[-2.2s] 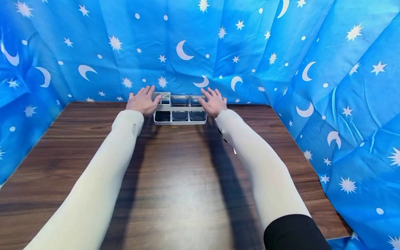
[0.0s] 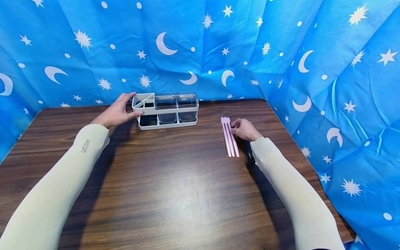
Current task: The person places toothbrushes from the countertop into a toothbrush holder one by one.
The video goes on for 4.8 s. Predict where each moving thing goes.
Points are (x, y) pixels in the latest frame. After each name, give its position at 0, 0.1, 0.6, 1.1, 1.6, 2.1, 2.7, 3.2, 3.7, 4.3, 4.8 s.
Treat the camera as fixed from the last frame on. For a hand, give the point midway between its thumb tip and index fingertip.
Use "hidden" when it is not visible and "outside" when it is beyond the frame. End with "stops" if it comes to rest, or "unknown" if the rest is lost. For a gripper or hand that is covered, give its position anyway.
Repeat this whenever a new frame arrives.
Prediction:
pink toothbrush: (234, 138) (234, 138) (234, 138) (234, 137) (235, 123) (223, 111) (203, 100) (178, 91) (158, 80) (147, 86) (144, 101)
right hand: (230, 129) (230, 129) (230, 132) (230, 130) (232, 117) (220, 103) (197, 92) (172, 84) (153, 75) (141, 82) (138, 93)

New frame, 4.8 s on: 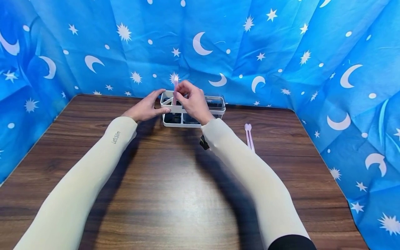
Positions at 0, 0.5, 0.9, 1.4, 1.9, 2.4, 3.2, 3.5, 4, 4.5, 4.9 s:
pink toothbrush: (251, 138) (251, 138) (251, 138) (251, 138) (251, 138) (251, 138) (251, 138) (251, 138) (251, 138) (251, 138) (262, 148)
right hand: (172, 91) (171, 97) (171, 99) (176, 98) (194, 95) (217, 95) (242, 105) (246, 113) (249, 123) (251, 131) (251, 135)

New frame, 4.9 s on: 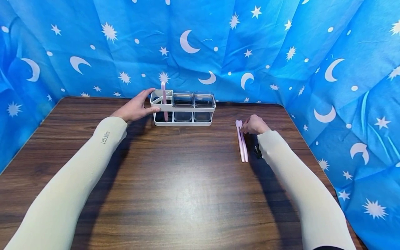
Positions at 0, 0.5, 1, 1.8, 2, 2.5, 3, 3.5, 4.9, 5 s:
pink toothbrush: (244, 142) (245, 142) (245, 142) (251, 125) (248, 116) (238, 102) (230, 91) (212, 84) (169, 87) (168, 91)
right hand: (241, 131) (241, 133) (241, 133) (246, 112) (244, 103) (237, 91) (231, 81) (215, 76) (168, 81) (166, 83)

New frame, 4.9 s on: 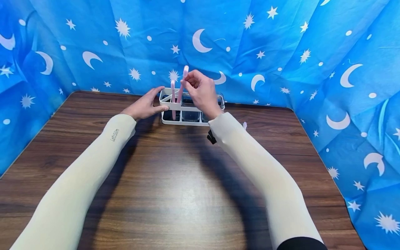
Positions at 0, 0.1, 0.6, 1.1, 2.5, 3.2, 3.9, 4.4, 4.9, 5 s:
pink toothbrush: (182, 86) (180, 90) (178, 98) stops
right hand: (179, 80) (177, 82) (174, 91) (174, 94) (192, 95) (197, 97) (218, 97) (232, 102) (241, 109) (242, 111)

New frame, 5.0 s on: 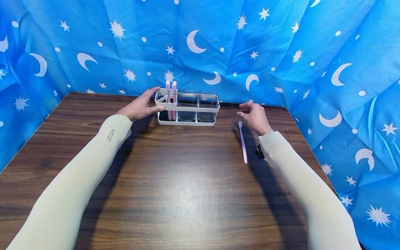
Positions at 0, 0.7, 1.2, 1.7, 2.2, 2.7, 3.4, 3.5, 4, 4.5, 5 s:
pink toothbrush: (243, 142) (243, 142) (243, 142) (246, 143) (243, 144) (245, 129) (236, 101) (233, 98) (217, 84) (192, 77) (179, 77)
right hand: (236, 110) (242, 125) (242, 134) (241, 136) (239, 136) (240, 121) (233, 94) (231, 91) (217, 80) (191, 74) (179, 73)

